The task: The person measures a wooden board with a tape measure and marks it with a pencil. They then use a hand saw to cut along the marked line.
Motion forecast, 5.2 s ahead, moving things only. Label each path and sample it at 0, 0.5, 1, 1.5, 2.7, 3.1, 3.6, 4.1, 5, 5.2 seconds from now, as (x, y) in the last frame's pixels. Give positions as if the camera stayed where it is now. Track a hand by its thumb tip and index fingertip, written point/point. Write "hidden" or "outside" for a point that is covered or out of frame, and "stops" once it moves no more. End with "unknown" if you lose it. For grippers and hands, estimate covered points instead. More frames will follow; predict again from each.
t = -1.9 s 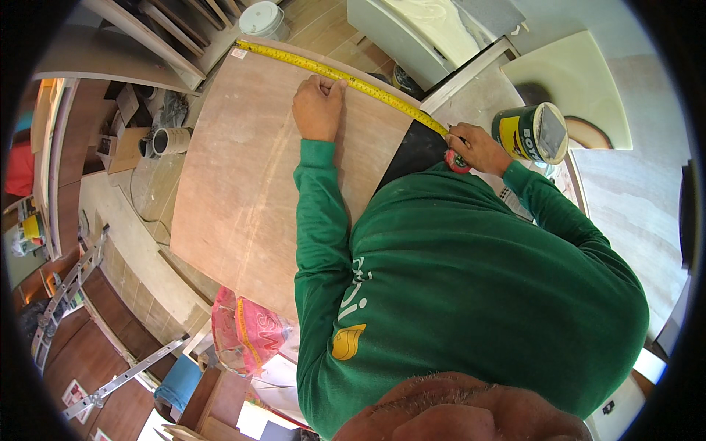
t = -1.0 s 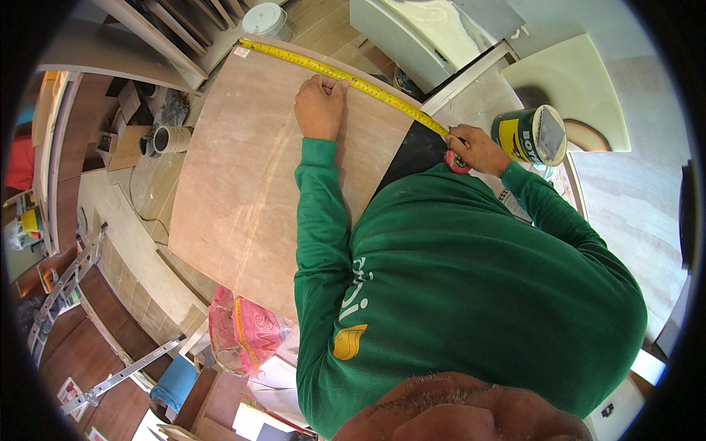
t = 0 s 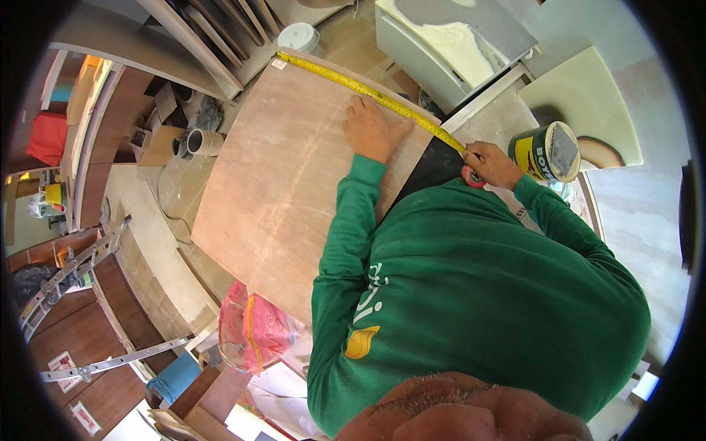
plywood board: (303, 182) (303, 182) (303, 182) (320, 176) (315, 178) (307, 187) stops
red tape measure with yellow blade: (473, 175) (471, 174) (477, 176) (460, 164) (455, 150) (323, 155) (307, 176) (292, 187) (281, 182) (282, 183)
black and yellow pencil: (475, 155) (476, 156) (477, 155) (461, 138) (461, 124) (308, 131) (294, 155) (275, 167) (276, 152) (275, 152)
left hand: (409, 122)/(373, 105) (407, 129)/(370, 109) (289, 152)/(271, 144) (253, 138)/(244, 148) (248, 142)/(236, 148) (264, 165)/(249, 158) (257, 180)/(266, 165) (255, 186)/(264, 176) (254, 178)/(266, 168) (255, 179)/(266, 169)
right hand: (468, 155)/(470, 159) (467, 158)/(474, 165) (468, 155)/(475, 160) (450, 137)/(459, 144) (445, 126)/(451, 130) (305, 140)/(313, 139) (288, 165)/(296, 163) (271, 180)/(270, 178) (268, 163)/(271, 161) (267, 163)/(272, 161)

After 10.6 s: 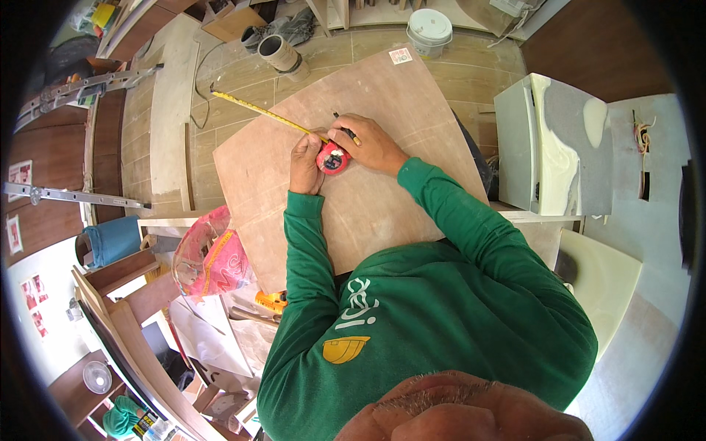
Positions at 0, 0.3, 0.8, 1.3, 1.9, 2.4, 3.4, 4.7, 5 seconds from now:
red tape measure with yellow blade: (332, 159) (333, 159) (318, 172) (296, 98) (313, 80) (266, 101) (260, 113) stops
black and yellow pencil: (347, 129) (347, 129) (381, 138) (420, 184) (414, 183) (414, 182) (329, 56) (320, 61) (322, 62)
right hand: (333, 133)/(337, 132) (333, 133)/(337, 132) (366, 141)/(366, 139) (407, 190)/(409, 184) (402, 190)/(402, 183) (402, 187)/(401, 182) (317, 65)/(320, 64) (310, 68)/(313, 68) (311, 70)/(316, 70)

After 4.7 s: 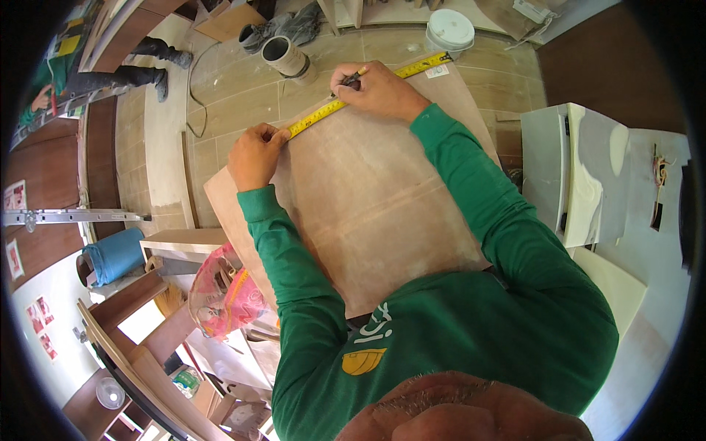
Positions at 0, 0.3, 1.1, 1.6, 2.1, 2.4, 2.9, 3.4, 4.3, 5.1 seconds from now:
plywood board: (355, 196) (355, 196) (355, 196) (355, 196) (355, 196) (355, 196) (355, 196) (375, 194) (379, 204) (382, 211)
red tape measure with yellow blade: (271, 140) (272, 141) (273, 141) (272, 140) (272, 140) (272, 139) (291, 144) (328, 255) (358, 299) (363, 305)
black and yellow pencil: (349, 80) (350, 80) (349, 80) (348, 80) (347, 80) (347, 79) (481, 68) (525, 202) (529, 203) (534, 224)
left hand: (285, 133)/(275, 138) (285, 134)/(275, 140) (285, 134)/(274, 139) (286, 134)/(275, 139) (285, 134)/(273, 138) (284, 134)/(274, 139) (304, 140)/(294, 143) (343, 246)/(332, 248) (373, 293)/(362, 292) (378, 299)/(367, 299)
right hand: (337, 90)/(339, 88) (339, 91)/(342, 90) (339, 91)/(343, 91) (338, 91)/(343, 90) (337, 91)/(342, 89) (335, 89)/(341, 89) (461, 57)/(449, 48) (515, 191)/(505, 190) (515, 194)/(503, 189) (523, 227)/(521, 215)

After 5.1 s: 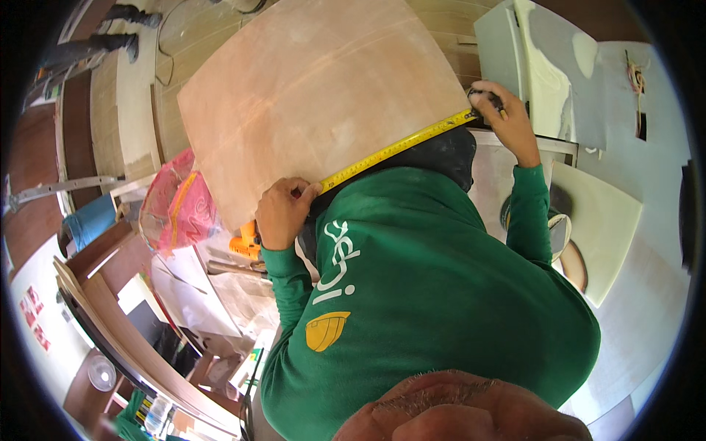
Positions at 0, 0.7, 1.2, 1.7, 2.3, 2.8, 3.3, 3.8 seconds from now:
red tape measure with yellow blade: (300, 195) (304, 193) (308, 193) (308, 192) (309, 192) (309, 192) (310, 192) (342, 179)
black and yellow pencil: (489, 98) (382, 146) (378, 148) (379, 149) (379, 147) (379, 148) (382, 145) (444, 52)
left hand: (316, 186)/(306, 190) (318, 187)/(308, 193) (321, 187)/(309, 193) (323, 187)/(309, 194) (322, 188)/(310, 194) (322, 188)/(310, 195) (322, 189)/(310, 194) (346, 181)/(333, 180)
right hand: (474, 99)/(471, 90) (370, 158)/(371, 152) (366, 160)/(372, 156) (367, 160)/(372, 156) (368, 160)/(371, 156) (368, 160)/(370, 156) (370, 155)/(372, 152) (420, 54)/(417, 49)

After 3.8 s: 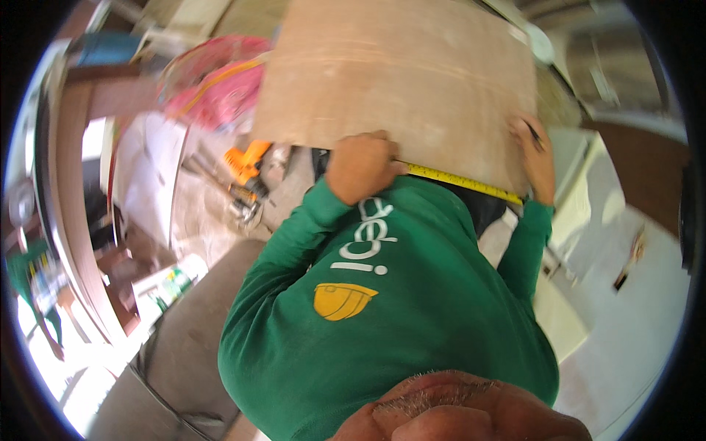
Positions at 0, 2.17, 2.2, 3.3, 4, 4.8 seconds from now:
plywood board: (403, 83) (410, 73) (411, 72) (405, 81) (415, 67) (408, 80)
red tape measure with yellow blade: (386, 164) (299, 233) (299, 233) hidden hidden hidden
left hand: (400, 168)/(388, 160) (292, 107)/(273, 101) (293, 107)/(273, 100) (290, 98)/(277, 80) (318, 88)/(303, 74) (213, 73)/(207, 69)
right hand: (519, 123)/(515, 117) (530, 111)/(537, 109) (530, 112)/(538, 110) (518, 119)/(527, 116) (536, 108)/(541, 106) (540, 115)/(546, 114)

